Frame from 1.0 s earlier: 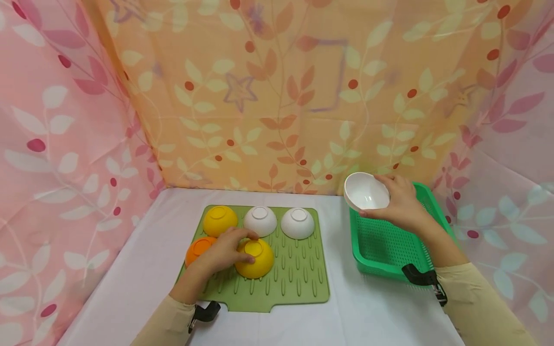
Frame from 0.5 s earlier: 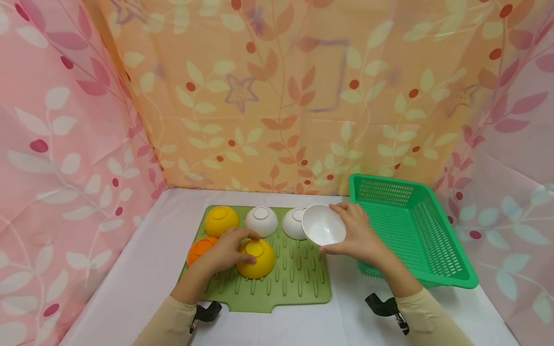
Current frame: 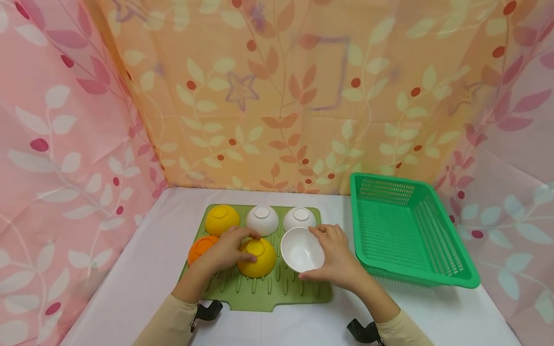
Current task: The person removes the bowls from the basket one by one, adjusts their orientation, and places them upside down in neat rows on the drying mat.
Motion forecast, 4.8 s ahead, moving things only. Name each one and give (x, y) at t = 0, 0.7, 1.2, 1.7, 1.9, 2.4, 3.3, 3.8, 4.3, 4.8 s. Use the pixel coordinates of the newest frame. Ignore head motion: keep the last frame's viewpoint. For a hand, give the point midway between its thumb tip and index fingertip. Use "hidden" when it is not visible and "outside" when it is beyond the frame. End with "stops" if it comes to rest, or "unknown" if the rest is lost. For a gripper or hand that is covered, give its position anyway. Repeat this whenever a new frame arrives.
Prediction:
left hand: (258, 251) (263, 249) (278, 249) (281, 253) (280, 251) (278, 251) (284, 260) (284, 255) (280, 246) (282, 250)

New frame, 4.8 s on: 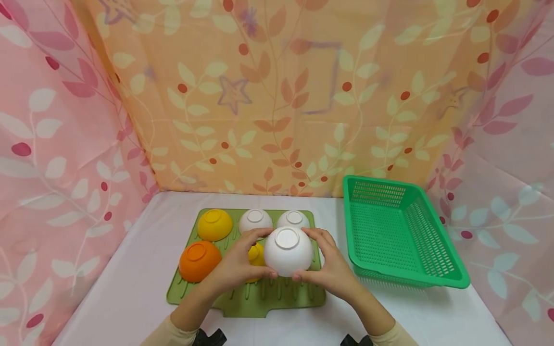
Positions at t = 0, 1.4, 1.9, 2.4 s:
white bowl: (288, 251) (296, 254) (297, 259) (297, 261)
left hand: (276, 254) (287, 256) (286, 264) (285, 267)
right hand: (295, 254) (305, 256) (304, 263) (305, 264)

